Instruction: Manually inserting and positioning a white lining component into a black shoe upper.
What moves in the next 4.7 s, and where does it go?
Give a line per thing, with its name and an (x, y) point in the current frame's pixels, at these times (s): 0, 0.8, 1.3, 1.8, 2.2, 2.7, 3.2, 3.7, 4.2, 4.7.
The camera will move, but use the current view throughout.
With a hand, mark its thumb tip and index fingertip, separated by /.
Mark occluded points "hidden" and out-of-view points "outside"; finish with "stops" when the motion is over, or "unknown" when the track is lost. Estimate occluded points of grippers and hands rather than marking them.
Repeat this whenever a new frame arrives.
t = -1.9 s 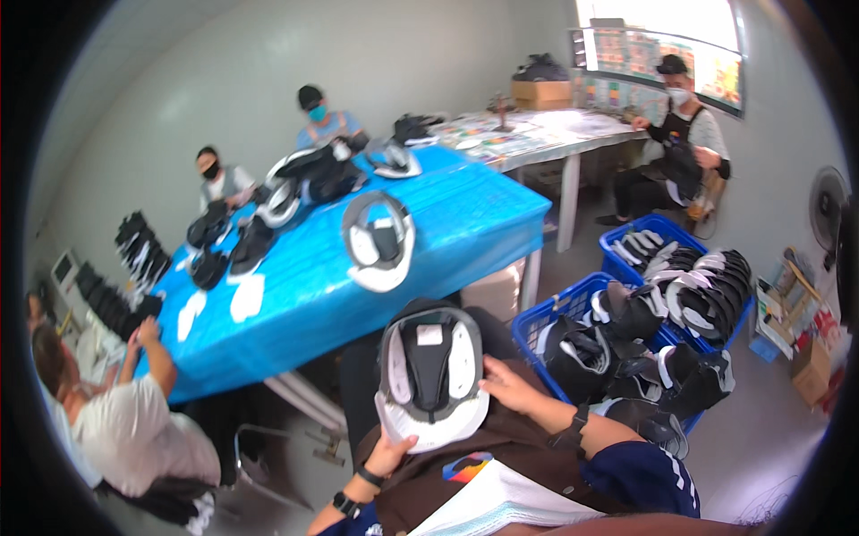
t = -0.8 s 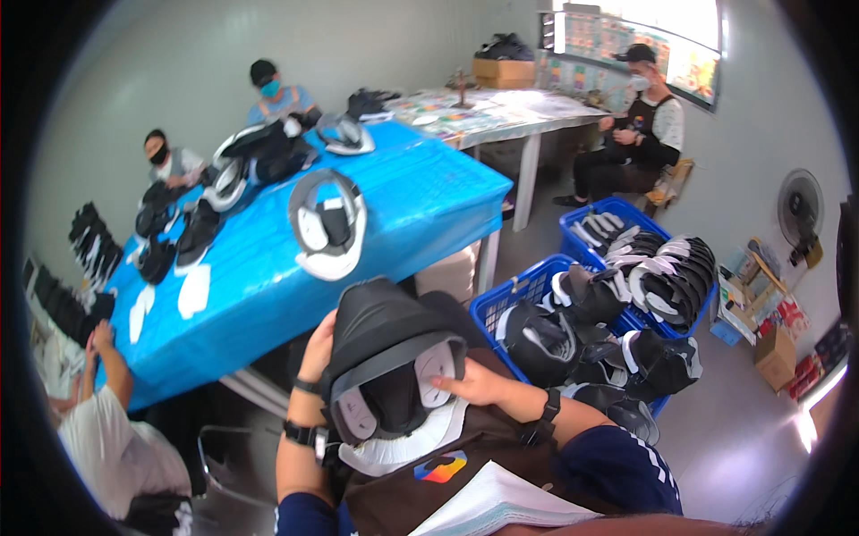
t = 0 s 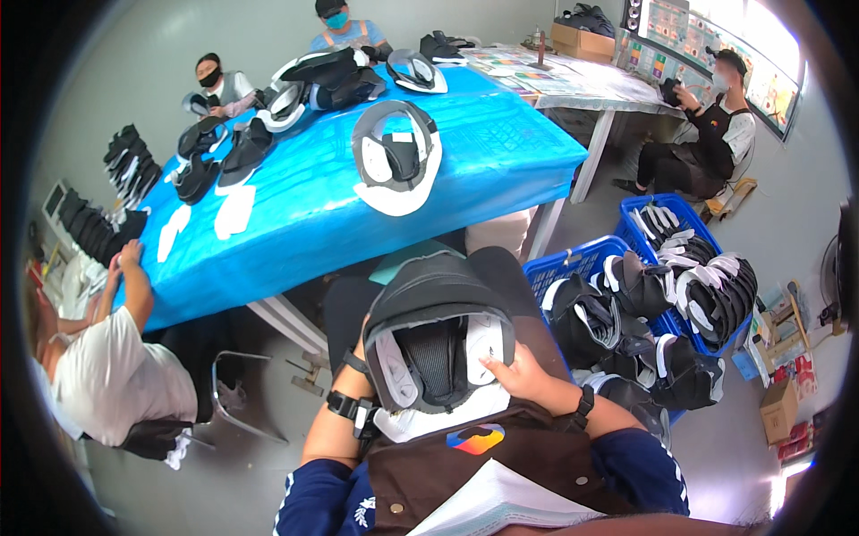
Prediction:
black shoe upper with white lining: (438, 348) (467, 326) (464, 330) (458, 342) (443, 338) (449, 344) (448, 342) (449, 329) stops
left hand: (401, 310)/(401, 288) (404, 314)/(400, 302) (384, 313)/(386, 295) (403, 351)/(381, 299) (393, 352)/(367, 306) (397, 351)/(376, 308) (397, 344)/(380, 312) (376, 342)/(359, 312) (295, 362)/(318, 355) (481, 355)/(481, 345)
right hand: (481, 356)/(480, 340) (502, 324)/(505, 305) (666, 340)/(677, 303) (714, 194)/(762, 190) (694, 212)/(736, 203) (704, 185)/(751, 180) (638, 231)/(641, 193) (637, 370)/(672, 316) (525, 374)/(551, 316) (556, 382)/(627, 307)

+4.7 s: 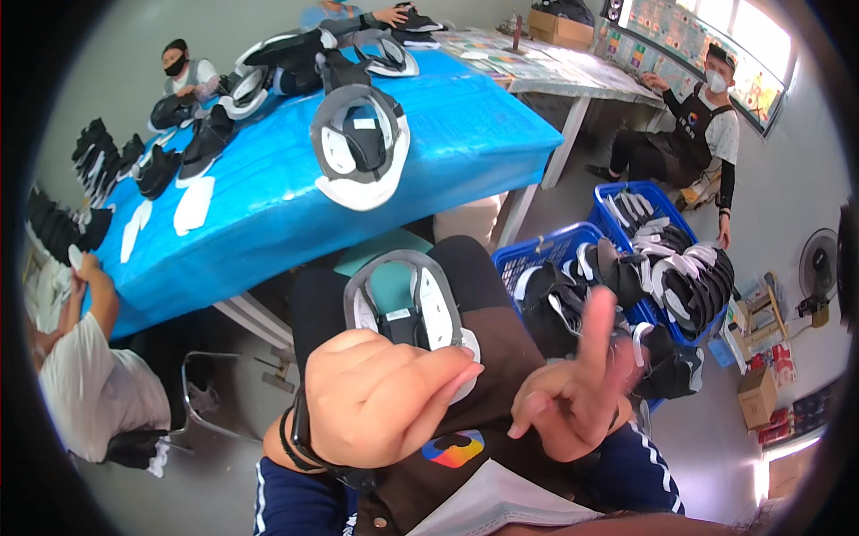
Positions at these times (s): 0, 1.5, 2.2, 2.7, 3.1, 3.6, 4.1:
left hand: (458, 368)/(459, 360) (258, 402)/(252, 386) (407, 420)/(416, 429) (395, 386)/(393, 392) (594, 304)/(615, 290) (467, 226)/(467, 214) (225, 304)/(219, 316)
right hand: (541, 390)/(626, 316) (739, 308)/(753, 307) (452, 353)/(455, 345) (584, 346)/(617, 326) (679, 302)/(709, 289) (696, 293)/(714, 285) (658, 284)/(666, 294)

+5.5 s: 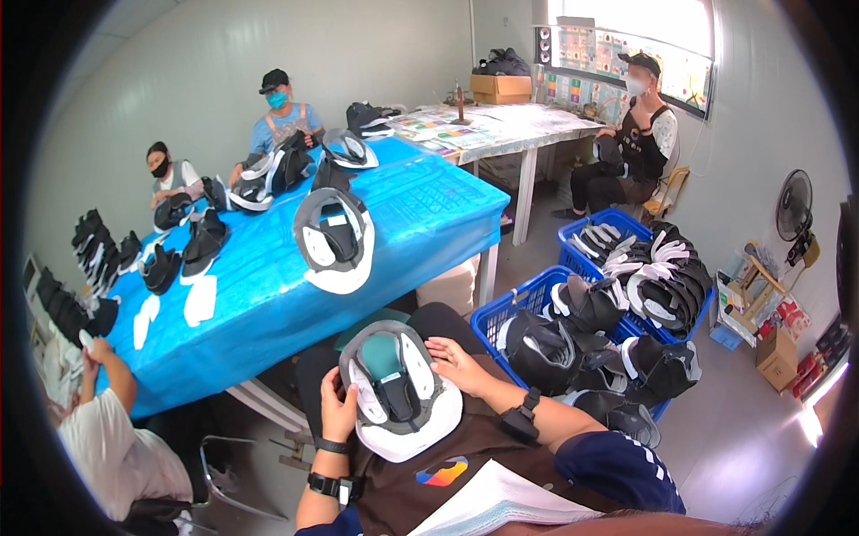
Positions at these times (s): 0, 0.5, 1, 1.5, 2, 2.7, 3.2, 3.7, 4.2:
right hand: (431, 363)/(429, 337) (434, 361)/(428, 347) (434, 359)/(427, 349) (469, 348)/(463, 331) (642, 485)/(634, 496) (649, 486)/(637, 499) (650, 395)/(648, 387) (575, 325)/(597, 262) (468, 438)/(462, 348)

